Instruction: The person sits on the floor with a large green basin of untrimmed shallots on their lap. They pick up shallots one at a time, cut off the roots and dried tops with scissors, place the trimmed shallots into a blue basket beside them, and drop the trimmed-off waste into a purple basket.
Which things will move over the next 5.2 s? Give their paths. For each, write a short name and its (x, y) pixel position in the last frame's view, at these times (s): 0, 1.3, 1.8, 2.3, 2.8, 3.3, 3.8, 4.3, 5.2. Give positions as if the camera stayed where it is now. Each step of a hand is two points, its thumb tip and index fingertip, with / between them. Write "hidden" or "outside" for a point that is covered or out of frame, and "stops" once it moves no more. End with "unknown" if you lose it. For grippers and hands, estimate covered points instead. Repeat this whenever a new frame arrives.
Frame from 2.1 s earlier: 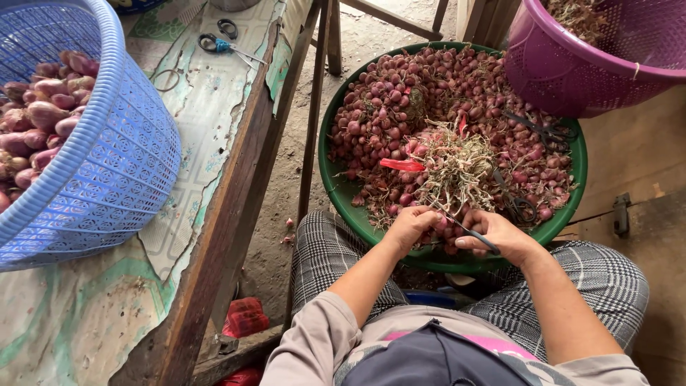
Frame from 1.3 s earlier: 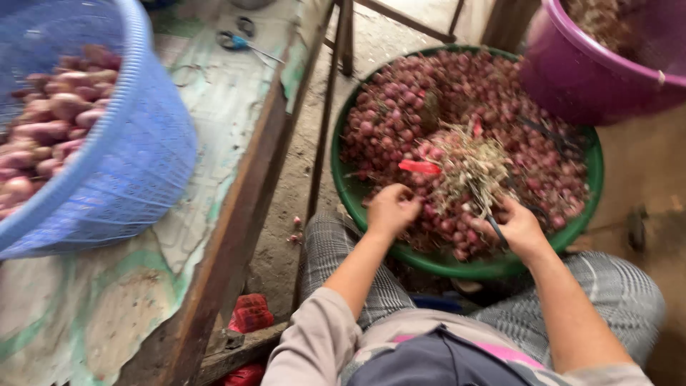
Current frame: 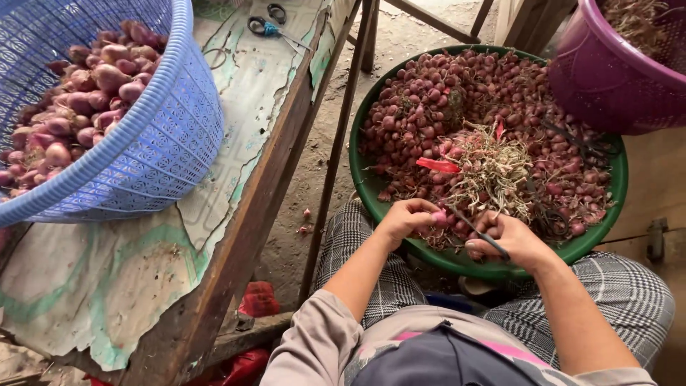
dark-handled metal scissors: (475, 229) (471, 233) (451, 185) (408, 128) (516, 155) (532, 174) (531, 170) (474, 221) (491, 221)
shallot bunch tied with red ribbon: (485, 180) (485, 180) (485, 180) (485, 180) (472, 182) (486, 176) (468, 191) (470, 186) (463, 188)
small handful of pink shallots: (437, 218) (436, 218) (411, 197) hidden hidden hidden hidden hidden hidden
left hand: (438, 216)/(441, 211) (448, 219)/(444, 221) (430, 192)/(424, 188) (195, 62)/(91, 2) (406, 178)/(403, 168) (484, 228)/(491, 188) (475, 257)/(495, 228) (438, 183)/(437, 170) (454, 193)/(440, 190)
right hand: (470, 243)/(477, 234) (469, 250)/(476, 240) (428, 206)/(428, 182) (397, 153)/(411, 118) (479, 171)/(514, 145) (508, 171)/(512, 151) (508, 176)/(531, 164) (464, 232)/(470, 226) (483, 232)/(490, 226)

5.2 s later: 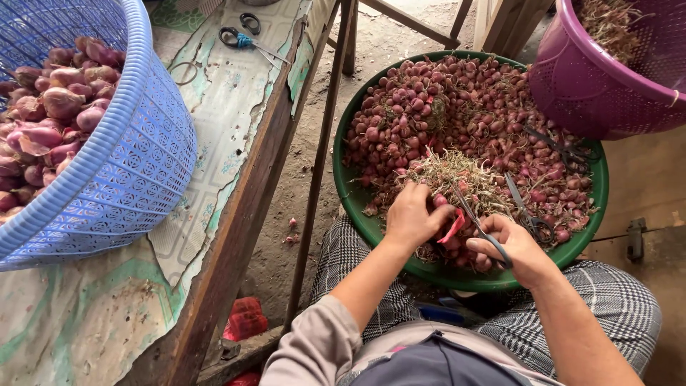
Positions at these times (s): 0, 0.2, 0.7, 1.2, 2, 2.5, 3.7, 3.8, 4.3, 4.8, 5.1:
dark-handled metal scissors: (479, 231) (480, 235) (456, 215) (458, 215) (494, 208) (490, 215) (520, 202) (536, 199) (499, 242) (479, 231) (478, 232)
shallot bunch tied with red ribbon: (450, 198) (450, 196) (449, 195) (452, 195) (454, 205) (455, 206) (459, 202) (467, 202) (458, 201) stops
left hand: (441, 204)/(427, 200) (433, 190)/(426, 193) (430, 191)/(428, 197) (433, 195)/(434, 195) (435, 187)/(443, 174) (423, 205)/(438, 190) (434, 193)/(421, 168) (447, 193)/(438, 169) (463, 200)/(452, 191) (465, 208)/(456, 202) (461, 209)/(453, 202)
right hand: (472, 242)/(478, 235) (472, 246)/(479, 242) (447, 218)/(453, 221) (449, 220)/(457, 222) (478, 217)/(473, 188) (477, 221)/(477, 188) (502, 201)/(514, 174) (518, 200)/(534, 180) (497, 257)/(498, 256) (474, 238)/(477, 237) (473, 239)/(475, 236)

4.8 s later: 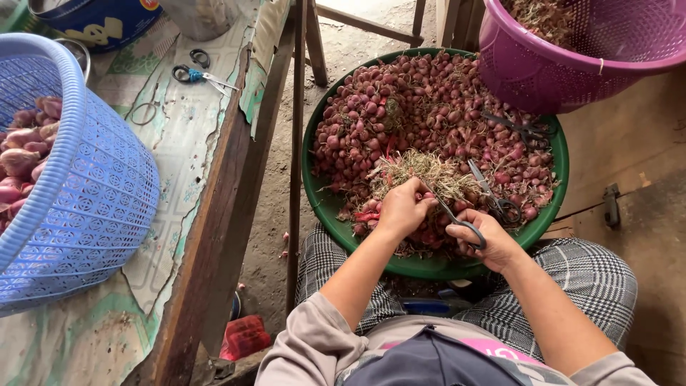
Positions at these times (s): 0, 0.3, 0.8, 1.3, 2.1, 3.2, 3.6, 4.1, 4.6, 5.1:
dark-handled metal scissors: (453, 220) (452, 221) (466, 222) (452, 227) (471, 222) (397, 204) (342, 193) (463, 192) (484, 199) (437, 227)
small handful of pink shallots: (419, 196) (420, 196) (417, 210) (411, 209) (439, 221) (363, 206) hidden hidden hidden hidden
left hand: (435, 199)/(426, 195) (433, 201)/(425, 195) (433, 209)/(419, 206) (428, 208)/(418, 209) (447, 226)/(440, 218) (379, 192)/(382, 190) (58, 90)/(3, 84) (433, 195)/(432, 185) (418, 196)/(411, 184) (404, 195)/(405, 190)
right hand: (448, 227)/(453, 226) (447, 228)/(452, 225) (462, 233)/(466, 229) (448, 238)/(450, 230) (458, 232)/(462, 210) (386, 219)/(389, 189) (332, 211)/(337, 178) (454, 196)/(471, 169) (467, 208)/(478, 196) (432, 236)/(435, 237)

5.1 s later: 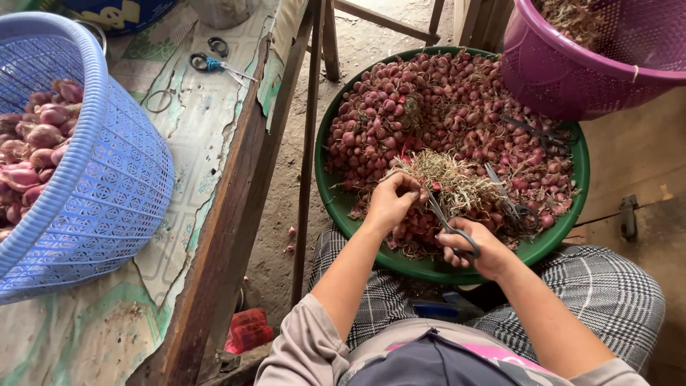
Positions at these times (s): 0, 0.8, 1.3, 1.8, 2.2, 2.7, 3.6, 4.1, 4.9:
dark-handled metal scissors: (447, 226) (467, 226) (458, 243) (436, 231) (458, 236) (448, 241) (453, 240) (430, 231) (447, 240)
small handful of pink shallots: (407, 193) (416, 218) (404, 210) (402, 215) (388, 211) (383, 213) (387, 216) (393, 221) (391, 226)
left hand: (415, 193)/(416, 188) (431, 217)/(420, 206) (408, 218)/(403, 207) (409, 218)/(407, 213) (401, 212)/(395, 211) (401, 211)/(394, 209) (403, 212)/(398, 211) (406, 219)/(404, 221) (406, 222)/(405, 223)
right hand: (442, 236)/(445, 236) (459, 238)/(460, 232) (456, 261)/(459, 252) (428, 244)/(437, 240) (452, 252)/(455, 240) (443, 257)/(447, 249) (451, 258)/(456, 248) (426, 245)/(435, 237) (449, 261)/(455, 246)

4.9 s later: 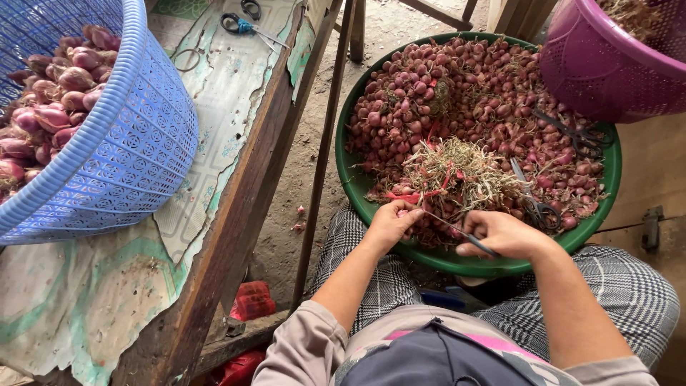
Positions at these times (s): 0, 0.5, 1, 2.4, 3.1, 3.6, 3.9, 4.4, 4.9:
dark-handled metal scissors: (461, 233) (467, 226) (456, 228) (507, 155) (494, 168) (490, 169) (494, 174) (456, 197) (505, 206)
shallot bunch tied with red ribbon: (459, 186) (459, 186) (459, 186) (459, 186) (464, 189) (457, 196) (465, 198) (463, 196) (462, 192)
left hand: (420, 211)/(419, 211) (420, 209)/(417, 203) (424, 214)/(422, 211) (326, 124)/(303, 103) (443, 173)/(437, 140) (423, 173)/(428, 142) (448, 205)/(459, 190) (429, 198)/(446, 185) (430, 196)/(433, 181)
right hand: (461, 253)/(468, 239) (469, 250)/(479, 234) (452, 246)/(460, 233) (484, 168)/(513, 143) (477, 179)/(490, 151) (475, 183)/(481, 155) (476, 186)/(480, 155) (459, 217)/(457, 188) (487, 210)/(495, 184)

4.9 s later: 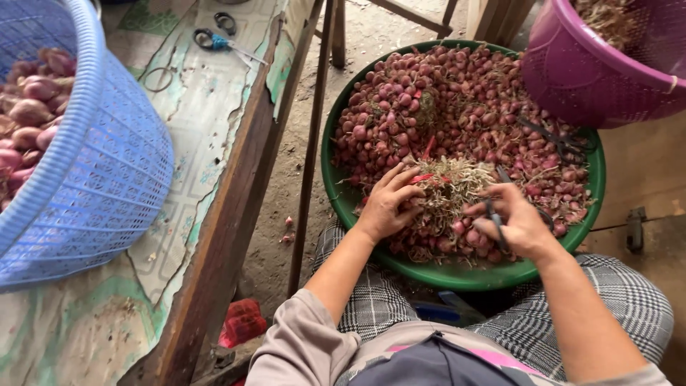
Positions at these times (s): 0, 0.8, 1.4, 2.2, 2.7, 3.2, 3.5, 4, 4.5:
dark-handled metal scissors: (493, 217) (456, 238) (440, 228) (460, 232) (461, 239) (450, 237) stops
small handful of pink shallots: hidden hidden (401, 212) (384, 216) (401, 217) (402, 220) (408, 220) (396, 206) (397, 214)
left hand: (418, 208)/(421, 194) (414, 203)/(405, 195) (413, 214)/(407, 206) (392, 207)/(394, 206) (411, 215)/(404, 212) (414, 216)/(409, 214) (415, 219)/(412, 219) (405, 206)/(398, 203) (410, 211)/(407, 215)
right hand: (476, 221)/(482, 194) (455, 258)/(457, 245) (433, 240)/(442, 235) (445, 242)/(449, 230) (456, 257)/(465, 247) (444, 250)/(453, 244) (439, 245)/(448, 238) (447, 254)/(455, 245) (442, 248)/(449, 241)

